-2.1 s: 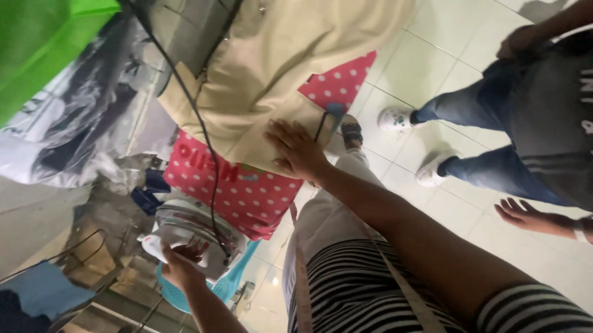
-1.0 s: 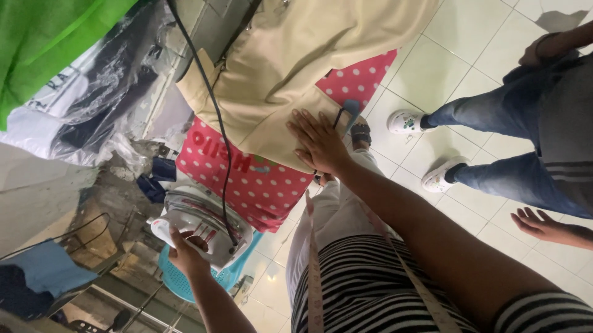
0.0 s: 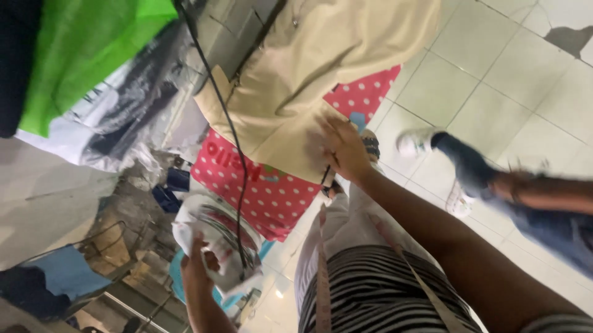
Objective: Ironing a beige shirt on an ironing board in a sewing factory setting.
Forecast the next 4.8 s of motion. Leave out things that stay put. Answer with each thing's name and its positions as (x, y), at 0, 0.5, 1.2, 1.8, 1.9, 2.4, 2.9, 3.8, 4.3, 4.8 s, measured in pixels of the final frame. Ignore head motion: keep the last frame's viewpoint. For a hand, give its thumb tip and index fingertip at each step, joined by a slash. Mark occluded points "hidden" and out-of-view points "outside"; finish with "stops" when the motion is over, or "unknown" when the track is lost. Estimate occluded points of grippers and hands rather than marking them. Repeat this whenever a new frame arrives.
white and chrome electric iron: (215, 240) (256, 231) (324, 127) (304, 136) (292, 150) (232, 241) (210, 235) stops
beige shirt: (313, 63) (313, 63) (313, 63) (313, 63) (313, 63) (313, 63) (313, 63) (317, 44) (330, 39) outside
left hand: (200, 236)/(210, 246) (281, 225)/(273, 217) (349, 101)/(328, 114) (324, 116)/(310, 130) (308, 138)/(298, 152) (219, 223)/(230, 242) (191, 233)/(198, 245) (273, 160)/(254, 167) (267, 128)/(262, 128) (191, 43)/(220, 93)
right hand: (322, 151)/(315, 141) (258, 191)/(247, 190) (431, 149)/(430, 144) (403, 121)/(395, 116) (380, 122)/(369, 117) (280, 173)/(259, 157) (278, 172)/(258, 155) (241, 92)/(230, 71) outside/(268, 3) unknown

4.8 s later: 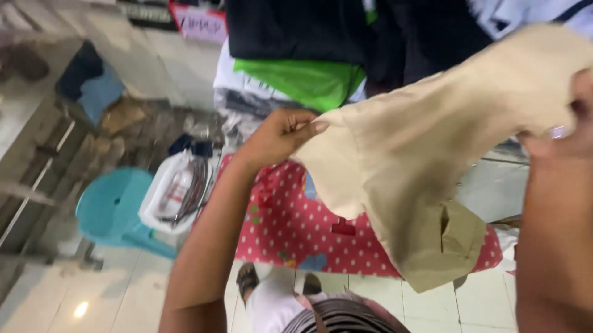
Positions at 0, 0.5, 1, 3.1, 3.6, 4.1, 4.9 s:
beige shirt: (422, 148) (502, 88) (415, 160) (486, 295) outside (470, 305) outside
left hand: (325, 125)/(309, 143) outside outside/(438, 15) (257, 248)/(259, 245) (178, 291)/(192, 274) (231, 283)/(233, 277) (172, 303)/(180, 288)

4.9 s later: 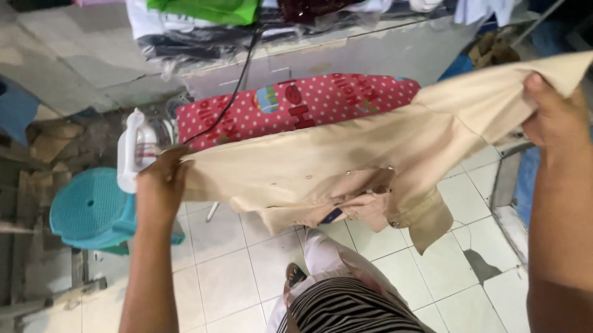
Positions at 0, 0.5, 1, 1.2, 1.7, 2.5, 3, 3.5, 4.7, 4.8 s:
beige shirt: (371, 162) (399, 150) (358, 143) (334, 119) (322, 105) (315, 110) (318, 109) (326, 115) (320, 113) (320, 114)
left hand: (186, 163)/(186, 149) (174, 195)/(172, 186) (207, 131)/(200, 132) (232, 119)/(222, 121) (231, 110)/(224, 111) (223, 115)/(218, 124) (217, 130)/(218, 133) (221, 125)/(221, 131) (222, 103)/(218, 115) (223, 99)/(222, 112)
right hand: (533, 78)/(538, 63) outside (522, 76)/(515, 70) (417, 58)/(422, 56) (409, 66)/(410, 65) (424, 104)/(402, 111) (414, 94)/(407, 88) (421, 117)/(423, 113) (396, 63)/(399, 75) (387, 66)/(393, 68)

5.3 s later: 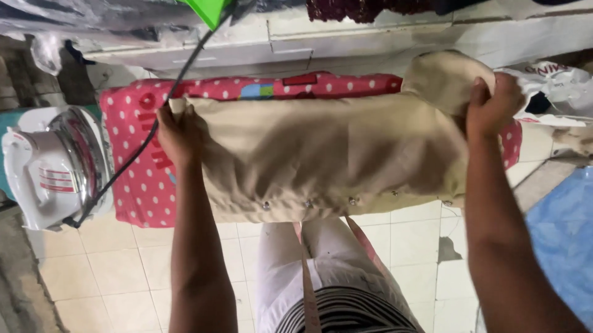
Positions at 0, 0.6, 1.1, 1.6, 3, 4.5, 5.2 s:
white and chrome electric iron: (56, 169) (56, 169) (56, 169) (56, 169) (56, 169) (55, 172) (136, 165)
beige shirt: (334, 150) (337, 155) (332, 154) (343, 158) (352, 160) stops
left hand: (188, 107)/(175, 113) (193, 148)/(170, 158) (188, 206)/(177, 212) (181, 204)/(172, 210) (218, 172)/(198, 150) (33, 160)/(21, 169) (112, 146)/(119, 169)
right hand: (479, 79)/(492, 79) (441, 145)/(482, 122) (442, 210)/(436, 208) (501, 209)/(518, 209) (465, 150)/(479, 133) (191, 220)/(195, 217) (188, 221)/(183, 202)

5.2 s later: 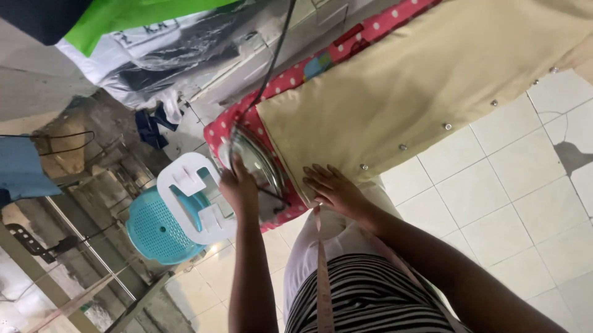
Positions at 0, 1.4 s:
white and chrome electric iron: (252, 171) (422, 106)
left hand: (236, 155)/(245, 175) (414, 123)/(389, 128)
right hand: (312, 197)/(302, 180) (468, 94)/(482, 68)

